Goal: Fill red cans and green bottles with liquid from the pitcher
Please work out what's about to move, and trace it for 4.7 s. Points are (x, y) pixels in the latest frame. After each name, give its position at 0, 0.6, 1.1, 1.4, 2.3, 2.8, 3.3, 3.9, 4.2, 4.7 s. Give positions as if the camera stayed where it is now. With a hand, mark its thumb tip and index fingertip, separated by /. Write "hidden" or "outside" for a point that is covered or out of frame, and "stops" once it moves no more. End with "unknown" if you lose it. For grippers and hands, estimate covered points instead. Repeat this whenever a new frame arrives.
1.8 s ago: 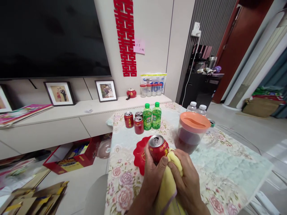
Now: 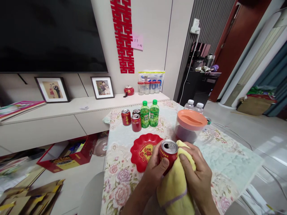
red drink can: (168, 155) (169, 157) (160, 148) (166, 153) (159, 148) (167, 155) (158, 153) (155, 147) stops
yellow cloth: (176, 184) (177, 186) (163, 183) (173, 184) (164, 181) (180, 185) (174, 184) (167, 182) (167, 182) (168, 184)
left hand: (166, 157)/(165, 141) (171, 163)/(166, 144) (161, 149)/(156, 139) (169, 156)/(164, 143) (160, 151)/(153, 137) (170, 162)/(159, 143) (158, 161)/(147, 140) (155, 152)/(143, 137) (151, 148)/(143, 138) (155, 149)/(149, 139)
right hand: (180, 154)/(178, 150) (184, 149)/(178, 147) (171, 160)/(170, 150) (179, 161)/(178, 148) (171, 160)/(169, 148) (181, 150)/(173, 144) unknown

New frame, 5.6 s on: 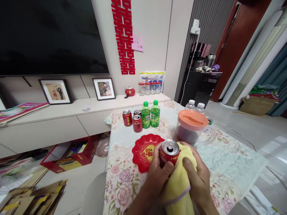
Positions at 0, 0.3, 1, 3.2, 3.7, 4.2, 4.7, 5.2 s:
red drink can: (170, 155) (171, 156) (163, 150) (156, 148) (157, 147) (159, 149) (172, 157) (172, 157)
yellow cloth: (178, 184) (183, 185) (170, 182) (166, 186) (169, 186) (170, 186) (187, 182) (182, 182)
left hand: (172, 159)/(167, 143) (168, 156)/(167, 142) (164, 152)/(160, 140) (159, 149)/(151, 140) (160, 149)/(153, 139) (164, 154)/(154, 140) (183, 169)/(172, 144) (171, 160)/(169, 143)
right hand: (183, 156)/(180, 145) (184, 148)/(176, 143) (172, 173)/(171, 158) (164, 160)/(157, 158) (165, 162)/(165, 165) (169, 165)/(169, 162) (189, 155)/(192, 146) (187, 156)/(185, 146)

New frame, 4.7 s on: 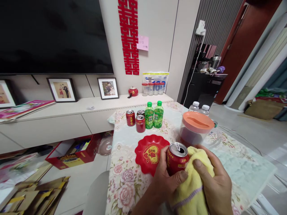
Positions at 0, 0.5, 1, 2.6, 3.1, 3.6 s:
red drink can: (177, 159) (176, 159) (170, 154) (161, 149) (173, 154) (169, 151)
yellow cloth: (192, 185) (187, 185) (179, 185) (170, 187) (179, 186) (174, 187)
left hand: (189, 172)/(176, 146) (176, 162)/(173, 145) (174, 159)/(166, 143) (164, 151)/(155, 140) (169, 154)/(170, 144) (165, 154)/(164, 143)
right hand: (194, 157)/(197, 148) (192, 159)/(189, 149) (183, 169)/(183, 154) (169, 167)/(172, 150) (183, 168)/(185, 152) (177, 175)/(172, 164)

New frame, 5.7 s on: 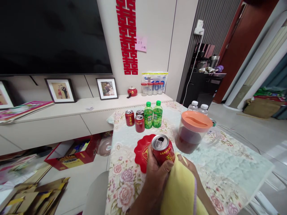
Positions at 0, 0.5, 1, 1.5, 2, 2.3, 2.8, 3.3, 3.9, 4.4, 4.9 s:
red drink can: (163, 151) (171, 153) (175, 157) (172, 156) (164, 150) (167, 152) (174, 157) (164, 151) (172, 156) (173, 155) (170, 154)
yellow cloth: (182, 190) (179, 188) (185, 186) (181, 185) (176, 187) (179, 186) (184, 185) (178, 186) (181, 184) stops
left hand: (170, 158)/(154, 139) (178, 160)/(167, 143) (172, 157)/(169, 144) (177, 161)/(169, 147) (164, 154)/(160, 140) unknown
right hand: (176, 154)/(172, 164) (183, 162)/(183, 154) (189, 155)/(184, 147) (183, 173)/(185, 159) (178, 168)/(175, 165) (182, 157)/(180, 155) (187, 166)/(189, 159) (179, 167)/(176, 164) (183, 166)/(186, 158) (187, 164)/(186, 157) (184, 167)/(183, 159)

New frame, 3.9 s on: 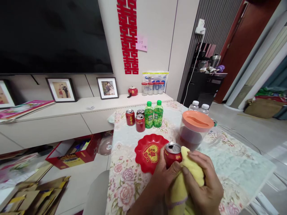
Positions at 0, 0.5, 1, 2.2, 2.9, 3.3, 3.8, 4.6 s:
red drink can: (173, 156) (175, 155) (171, 154) (174, 156) (161, 148) (164, 151) (179, 160) (192, 168)
yellow cloth: (183, 184) (182, 183) (181, 184) (182, 188) (186, 200) (165, 200) (191, 196) (191, 196)
left hand: (179, 160)/(172, 146) (174, 158)/(173, 146) (176, 161)/(171, 146) (174, 165)/(167, 144) (157, 147)/(152, 137) (159, 148)/(155, 136) (175, 164)/(170, 142) (192, 185)/(183, 153)
right hand: (184, 165)/(188, 158) (188, 164)/(188, 157) (185, 167)/(184, 158) (187, 154)/(182, 151) (156, 199)/(153, 187) (170, 188)/(166, 180) (184, 167)/(187, 143) (191, 174)/(188, 166)

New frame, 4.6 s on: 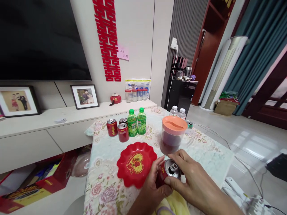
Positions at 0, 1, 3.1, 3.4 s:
red drink can: (169, 173) (205, 147) (196, 131) (196, 131)
left hand: (171, 189)/(165, 158) (176, 201)/(171, 172) (168, 186)/(171, 176) (161, 179)/(168, 175)
right hand: (171, 178)/(168, 170) (203, 141)/(205, 141) (174, 164)/(172, 170) (164, 161)/(164, 166)

